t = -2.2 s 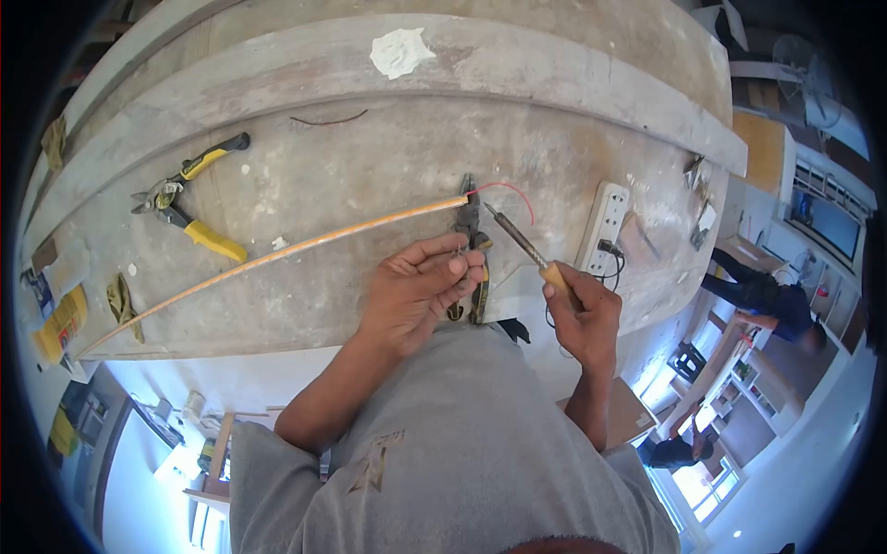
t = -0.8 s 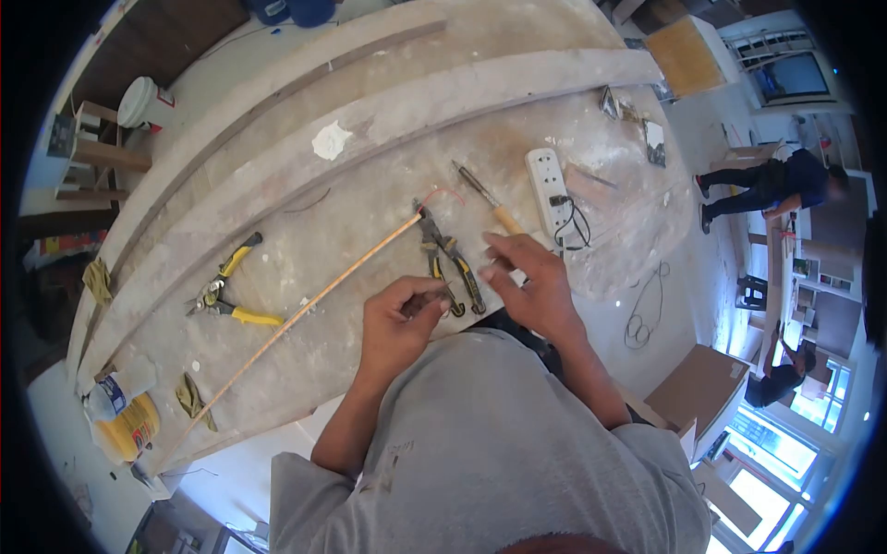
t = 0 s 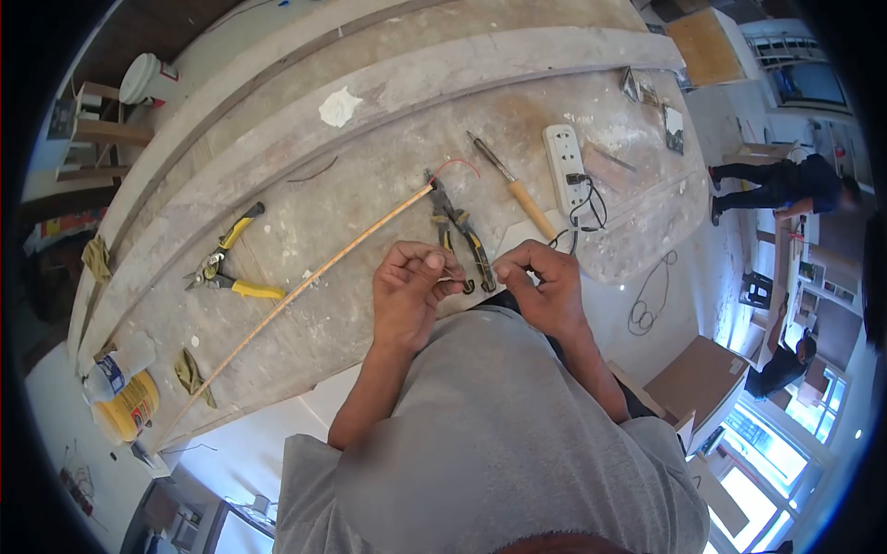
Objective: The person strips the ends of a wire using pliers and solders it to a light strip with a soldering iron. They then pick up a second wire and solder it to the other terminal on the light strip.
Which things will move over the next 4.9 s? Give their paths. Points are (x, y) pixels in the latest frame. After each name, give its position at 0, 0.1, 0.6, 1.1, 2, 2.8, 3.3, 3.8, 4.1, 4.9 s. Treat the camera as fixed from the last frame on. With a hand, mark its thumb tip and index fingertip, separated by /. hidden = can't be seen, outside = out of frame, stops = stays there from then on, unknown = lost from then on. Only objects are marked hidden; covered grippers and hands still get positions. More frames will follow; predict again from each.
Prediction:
soldering iron with wooden handle: (513, 183) (513, 183) (513, 183) (513, 183) (513, 183) (507, 174) (522, 214) (500, 218) stops
thin solder wire: (463, 276) (466, 275) (460, 264) (464, 279) (444, 289) (417, 235) (428, 216) stops
left hand: (434, 250)/(435, 247) (440, 257)/(437, 254) (450, 263)/(448, 263) (451, 255)/(444, 255) (413, 289)/(410, 284) (410, 241)/(409, 235) (423, 221)/(415, 218) (425, 225)/(419, 223) stops
right hand: (500, 263)/(499, 266) (501, 260)/(502, 260) (480, 252)/(476, 241) (477, 271)/(480, 275) (493, 274)/(500, 275) (515, 182)/(523, 170) (525, 236)/(527, 216) (506, 234)/(507, 211) stops

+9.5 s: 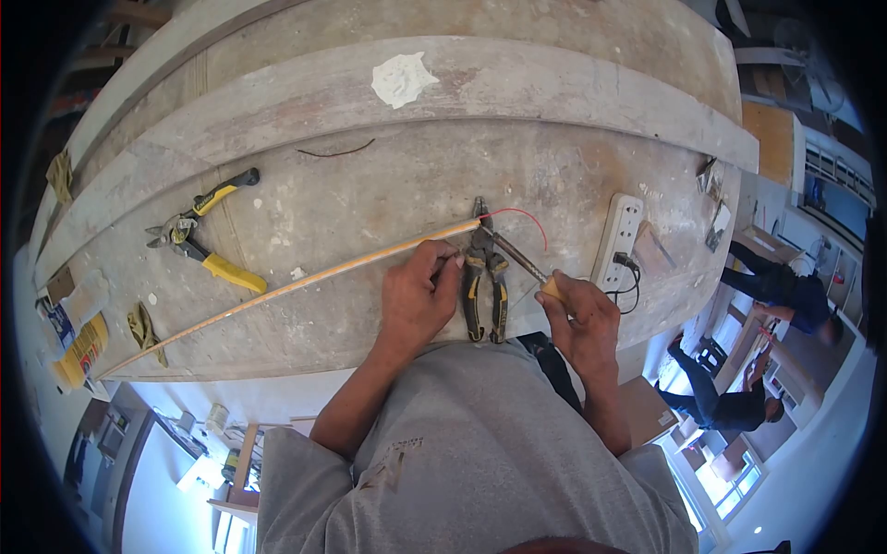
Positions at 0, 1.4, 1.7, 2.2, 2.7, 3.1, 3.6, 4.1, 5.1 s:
soldering iron with wooden handle: (546, 281) (549, 282) (547, 281) (548, 285) (552, 300) (547, 308) stops
LED light strip with red lead: (283, 289) (283, 289) (283, 289) (283, 289) (287, 293) (290, 300) (296, 301) (299, 300) (330, 312)
thin solder wire: (467, 247) (467, 246) (466, 245) (458, 259) (432, 259) (429, 270) (437, 270) (444, 265) (466, 224)
left hand: (452, 255)/(448, 252) (454, 254)/(450, 253) (453, 254)/(449, 253) (447, 267)/(442, 261) (414, 267)/(416, 254) (413, 273)/(416, 263) (419, 273)/(423, 264) (429, 270)/(432, 260) (426, 216)/(450, 210)
right hand: (542, 293)/(556, 271) (547, 296)/(558, 272) (545, 294)/(557, 271) (547, 297)/(555, 274) (552, 314)/(561, 292) (546, 323)/(555, 302) stops

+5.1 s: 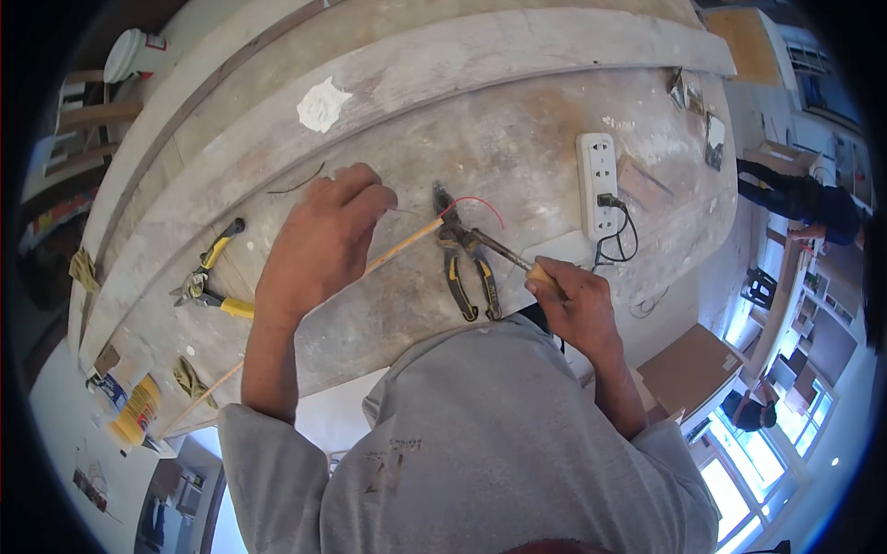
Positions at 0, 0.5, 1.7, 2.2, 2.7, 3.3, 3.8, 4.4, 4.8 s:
thin solder wire: (406, 211) (425, 217) hidden hidden hidden hidden hidden hidden hidden
left hand: (369, 215)/(384, 203) (401, 228)/(413, 211) (411, 244)/(416, 229) (414, 243)/(415, 230) unknown

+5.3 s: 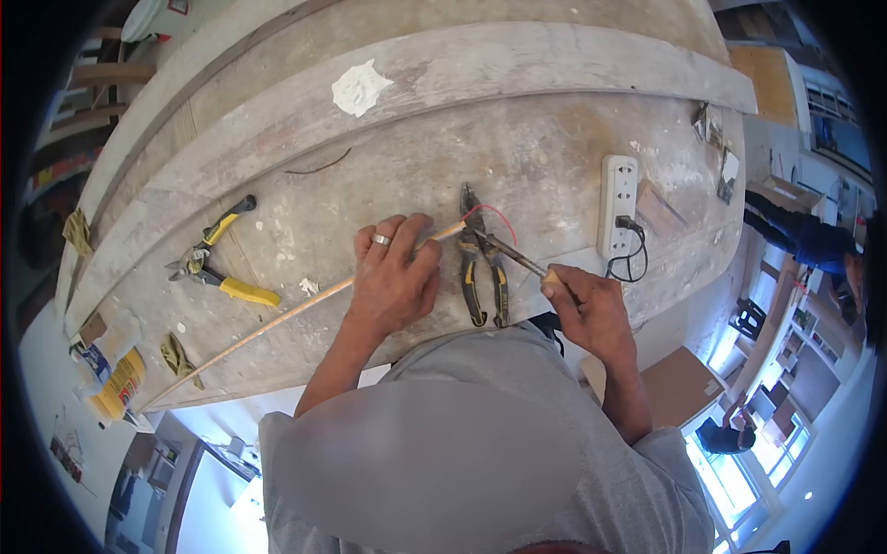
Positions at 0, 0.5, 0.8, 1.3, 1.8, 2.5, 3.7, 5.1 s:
left hand: (428, 262)/(433, 245) (425, 260)/(440, 240) (430, 244)/(439, 229) (434, 241)/(439, 233) (436, 243)/(439, 240) stops

